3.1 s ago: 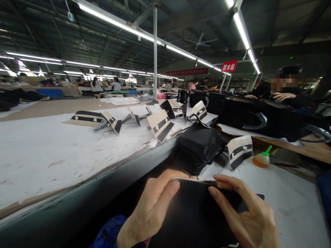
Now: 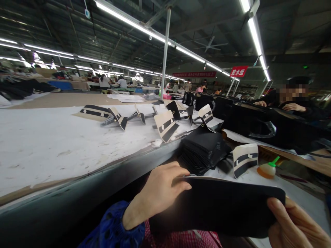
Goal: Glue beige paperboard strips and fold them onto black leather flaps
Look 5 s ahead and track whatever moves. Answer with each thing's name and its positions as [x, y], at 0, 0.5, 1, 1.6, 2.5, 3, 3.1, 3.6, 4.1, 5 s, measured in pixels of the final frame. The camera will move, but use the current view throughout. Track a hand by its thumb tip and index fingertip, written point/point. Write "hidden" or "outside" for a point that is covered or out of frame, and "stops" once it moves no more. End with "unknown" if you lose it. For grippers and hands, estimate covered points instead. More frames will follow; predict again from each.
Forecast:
black leather flap with beige backing and handle: [217, 207] [205, 210] [209, 213] [233, 217] [234, 219] [233, 205] [230, 205] [225, 212] [232, 216] [229, 221]
left hand: [188, 183]/[191, 177] [192, 188]/[198, 189] [194, 186]/[200, 187] [210, 183]/[214, 184] [221, 190]/[224, 186] [214, 172]/[224, 169] [221, 175]/[231, 172] [235, 180]/[245, 179] [240, 182]/[247, 185] [273, 198]/[267, 195]

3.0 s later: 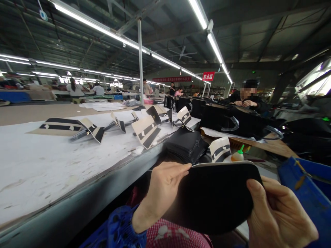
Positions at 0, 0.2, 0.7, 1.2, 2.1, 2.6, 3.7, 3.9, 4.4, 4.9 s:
black leather flap with beige backing and handle: [204, 198] [203, 199] [197, 207] [201, 209] [198, 215] [181, 217] [172, 201] [175, 201] [191, 199] hidden
left hand: [187, 171]/[195, 166] [193, 172]/[200, 168] [202, 175]/[209, 172] [205, 176]/[211, 177] [226, 184]/[223, 182] [183, 167]/[172, 175] [152, 175]/[154, 176] unknown
right hand: [248, 180]/[252, 187] [243, 180]/[247, 186] [233, 182]/[237, 192] [224, 183]/[226, 195] [223, 190]/[223, 205] [204, 184]/[188, 168] [168, 180]/[172, 176] [188, 185]/[191, 181] [230, 198]/[230, 211] unknown

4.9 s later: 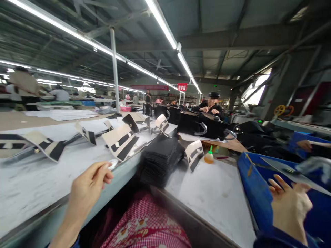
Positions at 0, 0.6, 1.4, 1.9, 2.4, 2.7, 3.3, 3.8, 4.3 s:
black leather flap: [161, 148] [160, 147] [158, 181] [157, 194] [155, 212] [153, 229] [151, 234] [151, 236] [147, 247]
beige panel with black stripes and handle: [121, 142] [121, 142] [121, 142] [113, 145] [159, 187] [164, 187] [152, 192] [154, 192] [149, 198]
left hand: [112, 167]/[113, 168] [146, 170]/[145, 170] [129, 157]/[129, 153] [101, 135]/[100, 134] [122, 178]/[129, 179] [146, 192]/[148, 195] [154, 209]/[160, 196] [153, 214]/[162, 193] [146, 208]/[150, 220]

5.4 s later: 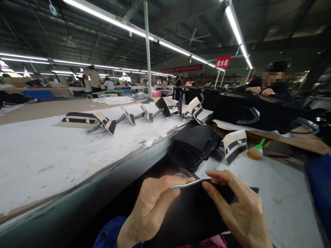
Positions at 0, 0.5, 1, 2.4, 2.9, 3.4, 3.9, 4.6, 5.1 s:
black leather flap: [194, 210] [193, 208] [188, 202] [219, 200] [215, 199] [222, 201] [221, 205] [219, 203] [223, 210]
beige panel with black stripes and handle: [189, 183] [190, 182] [190, 169] [225, 169] [222, 166] [237, 168] [222, 182] [224, 175] [229, 186]
left hand: [178, 187]/[193, 181] [174, 188]/[188, 180] [164, 167]/[171, 168] [186, 175]/[192, 171] [191, 176]/[200, 177] [211, 173]/[219, 169] [208, 183]/[221, 187] [221, 177]/[224, 182] [221, 184]/[223, 195]
right hand: [208, 178]/[208, 175] [212, 173]/[208, 173] [215, 172]/[222, 165] [256, 180]/[258, 177] [254, 173]/[251, 172] [261, 185]/[261, 178] [260, 182]/[258, 190] [251, 182]/[253, 194] [244, 181]/[243, 195]

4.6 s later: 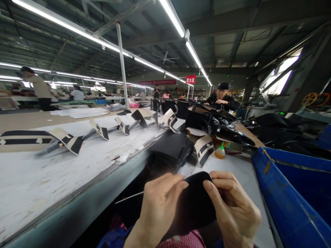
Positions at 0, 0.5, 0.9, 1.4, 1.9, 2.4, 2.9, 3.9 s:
black leather flap: [184, 207] [187, 213] [161, 211] [165, 202] [171, 204] [165, 202] [165, 204] [161, 200]
beige panel with black stripes and handle: [184, 179] [187, 188] [174, 206] [165, 202] [171, 204] [165, 202] [165, 204] [161, 200]
left hand: [185, 182]/[188, 185] [186, 188]/[187, 198] [160, 154]/[160, 178] [123, 159]/[152, 156] [151, 173]/[155, 171] [156, 167]/[159, 175] [153, 192]/[148, 203] [147, 185]/[138, 203]
right hand: [206, 181]/[208, 190] [200, 181]/[202, 193] [185, 175]/[177, 163] [185, 177]/[187, 185] [184, 178]/[187, 189] [165, 177]/[164, 179] [181, 171]/[182, 183] [174, 166]/[176, 178]

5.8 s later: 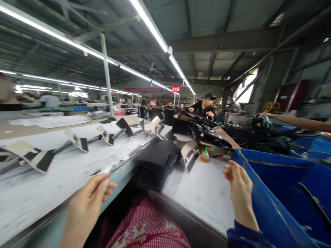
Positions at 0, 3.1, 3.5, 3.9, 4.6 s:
black leather flap: [156, 152] [179, 217] [169, 227] [144, 236] [143, 242]
beige panel with black stripes and handle: [31, 156] hidden hidden [150, 193] [127, 200]
right hand: [234, 161]/[227, 160] [186, 193]/[181, 196] [174, 199]/[173, 204] [157, 203]/[145, 200] [158, 198]/[145, 199]

